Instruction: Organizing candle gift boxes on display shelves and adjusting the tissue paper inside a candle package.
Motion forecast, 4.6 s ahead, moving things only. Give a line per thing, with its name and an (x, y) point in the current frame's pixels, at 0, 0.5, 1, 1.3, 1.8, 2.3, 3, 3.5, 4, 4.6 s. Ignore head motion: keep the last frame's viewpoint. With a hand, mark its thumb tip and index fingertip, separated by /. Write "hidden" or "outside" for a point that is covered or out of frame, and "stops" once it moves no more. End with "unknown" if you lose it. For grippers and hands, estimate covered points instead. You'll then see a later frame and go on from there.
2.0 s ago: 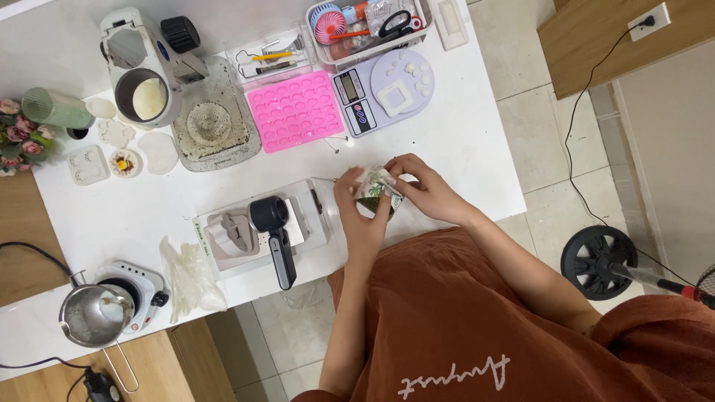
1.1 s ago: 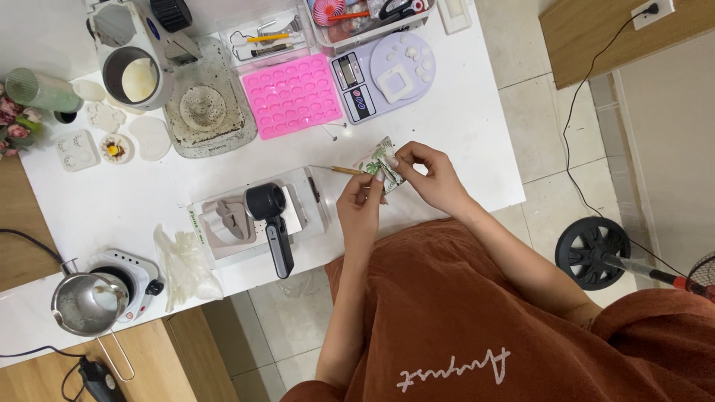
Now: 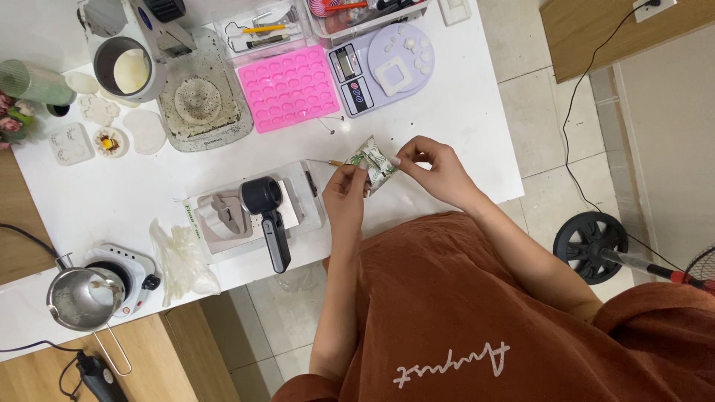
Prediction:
green and white leaf-print paper gift box: (373, 164) (378, 165) (388, 171) (395, 168) (387, 170) (370, 182) (365, 202) (384, 272) (321, 318) (249, 364)
left hand: (363, 165)/(367, 173) (370, 167)/(372, 174) (377, 161)/(382, 167) (385, 143)/(395, 161) (386, 173)/(386, 180) (368, 185)/(371, 187) (364, 224)/(363, 219) (306, 305)/(306, 296) (179, 289)/(187, 287) (183, 270)/(181, 282)
right hand: (396, 161)/(397, 161) (393, 164)/(397, 165) (394, 157)/(394, 161) (399, 147)/(389, 158) (398, 164)/(397, 169) (386, 195)/(383, 181) (394, 213)/(391, 204) (416, 262)/(414, 255) (355, 319)/(356, 311) (277, 378)/(275, 370)

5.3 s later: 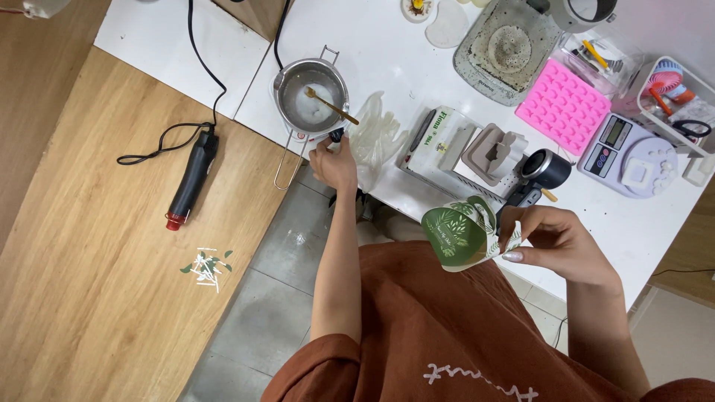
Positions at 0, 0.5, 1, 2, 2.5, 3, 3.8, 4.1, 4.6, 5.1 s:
green and white leaf-print paper gift box: (466, 233) (463, 207) (472, 194) (441, 159) (443, 164) (445, 180) (410, 194) (377, 216) (254, 281) (219, 244)
left hand: (344, 137)/(332, 142) (403, 195)/(395, 167) (492, 236)/(477, 153) (451, 158)/(433, 121) (443, 160)/(437, 126) (445, 173)/(434, 136) (394, 209)/(366, 175) (335, 233)/(319, 202) (218, 270)/(253, 248) (223, 306)/(223, 297)
right hand: (513, 254)/(526, 248) (502, 230)/(506, 218) (512, 200)/(516, 173) (455, 195)/(472, 139) (459, 198)/(474, 135) (468, 208)/(467, 143) (466, 165)/(465, 146) (449, 176)/(438, 168) (323, 276)/(320, 274) (237, 274)/(243, 272)

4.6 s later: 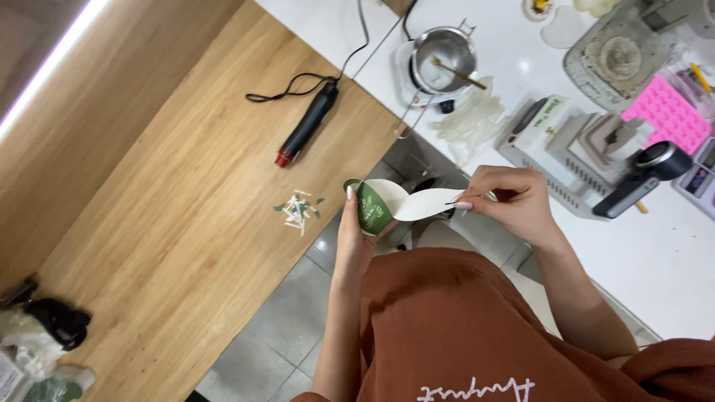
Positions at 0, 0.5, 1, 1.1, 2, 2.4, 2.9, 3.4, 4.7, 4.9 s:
green and white leaf-print paper gift box: (383, 205) (349, 171) (284, 223) (282, 220) (357, 176) (380, 178) (419, 209) (401, 174) (371, 152) (357, 142)
left hand: (347, 193)/(373, 185) (314, 247)/(310, 241) (268, 227)/(243, 193) (286, 219)/(249, 182) (363, 181)/(339, 141) (393, 184)/(371, 126) (384, 172)/(386, 180) (364, 153)/(350, 158) (368, 157)/(349, 139) (351, 155)/(328, 141)
right hand: (463, 203)/(464, 199) (357, 203)/(362, 202) (314, 270)/(312, 259) (314, 273)/(313, 263) (403, 187)/(397, 175) (393, 159)/(386, 141) (397, 169)/(396, 161) (429, 108)/(425, 76) (380, 151)/(381, 145) (365, 145)/(367, 141)

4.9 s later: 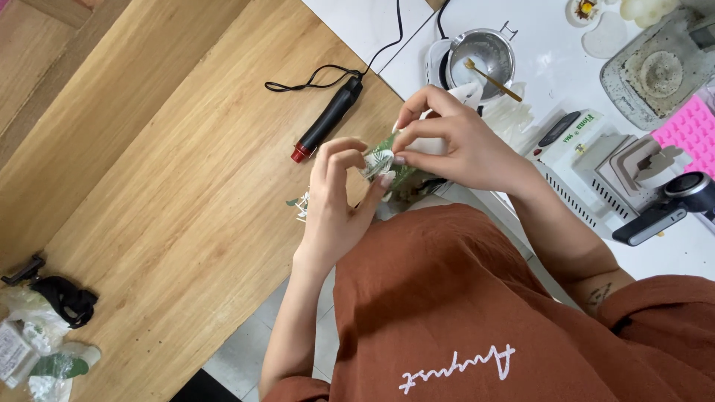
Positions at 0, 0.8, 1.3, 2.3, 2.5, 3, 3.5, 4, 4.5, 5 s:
green and white leaf-print paper gift box: (393, 163) (352, 149) (355, 158) (354, 152) (359, 150) (355, 151) (349, 154) (372, 214) (367, 200) (361, 188)
left hand: (386, 176)/(364, 160) (358, 182)/(361, 171) (357, 186)/(357, 176) (357, 183)/(359, 167) (361, 183)/(363, 168) (363, 180)/(362, 170) (359, 181)/(348, 166) (379, 207)/(369, 200) (365, 189)/(360, 186) (354, 182)/(346, 182)
right hand: (401, 166)/(402, 161) (371, 158)/(370, 159) (365, 168)/(365, 168) (365, 162)/(367, 164) (368, 162)/(370, 162) (368, 166)/(368, 164) (371, 165)/(370, 163) (381, 179)/(380, 177) (378, 179)/(377, 165) (374, 175)/(371, 167)

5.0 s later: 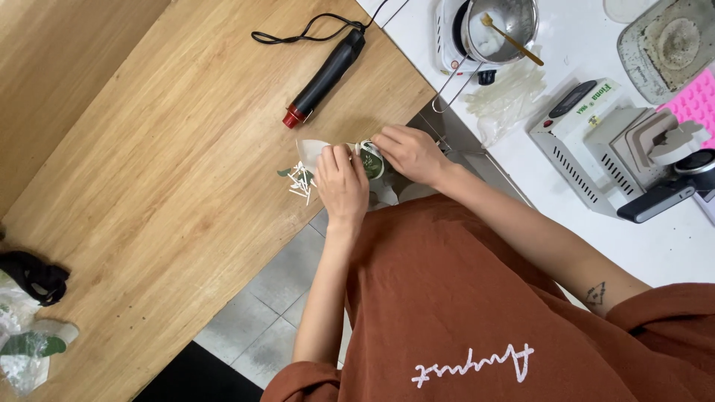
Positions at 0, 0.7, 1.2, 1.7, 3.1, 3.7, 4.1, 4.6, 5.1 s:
green and white leaf-print paper gift box: (364, 161) (348, 128) (347, 130) (343, 121) (354, 126) (355, 127) (360, 125) (357, 128) (364, 152)
left hand: (356, 153)/(348, 153) (359, 144)/(359, 144) (362, 144)/(362, 151) (357, 134)/(358, 138) (362, 127)/(357, 134) (367, 127)/(363, 133) (364, 119)/(361, 125) (349, 128)/(343, 119) (359, 138)/(356, 136)
right hand: (378, 146)/(376, 138) (372, 145)/(372, 136) (376, 147)/(373, 141) (372, 140)/(371, 134) (376, 134)/(376, 127) (381, 134)/(384, 131) (384, 135)/(393, 132) (387, 137)/(392, 132) (396, 145)/(389, 119)

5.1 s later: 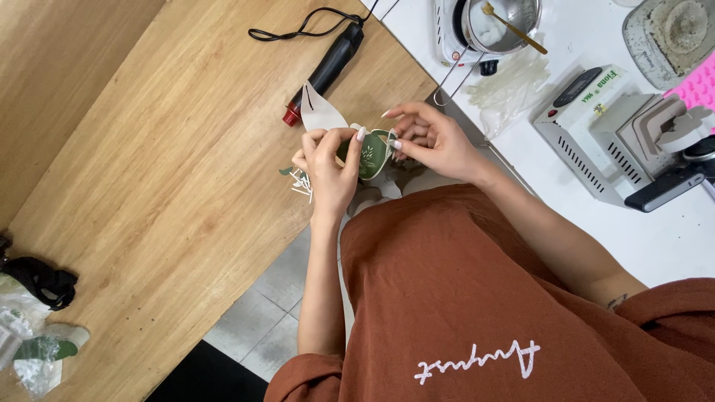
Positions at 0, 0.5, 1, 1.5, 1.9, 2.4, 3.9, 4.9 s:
green and white leaf-print paper gift box: (366, 152) (371, 152) (351, 163) (364, 173) (358, 161) (360, 134) (367, 204) (383, 194)
left hand: (361, 137)/(358, 136) (361, 141)/(359, 136) (311, 135)/(325, 133) (324, 134)/(335, 134) (327, 137)/(338, 131) (379, 154)/(377, 148) (279, 198)/(344, 115) (316, 159)/(379, 116)
right hand: (400, 143)/(391, 117) (404, 153)/(400, 142) (412, 233)/(408, 224) (412, 242)/(412, 235) (424, 227)/(424, 210) (392, 156)/(388, 137) (404, 206)/(418, 201) (398, 175)/(418, 174)

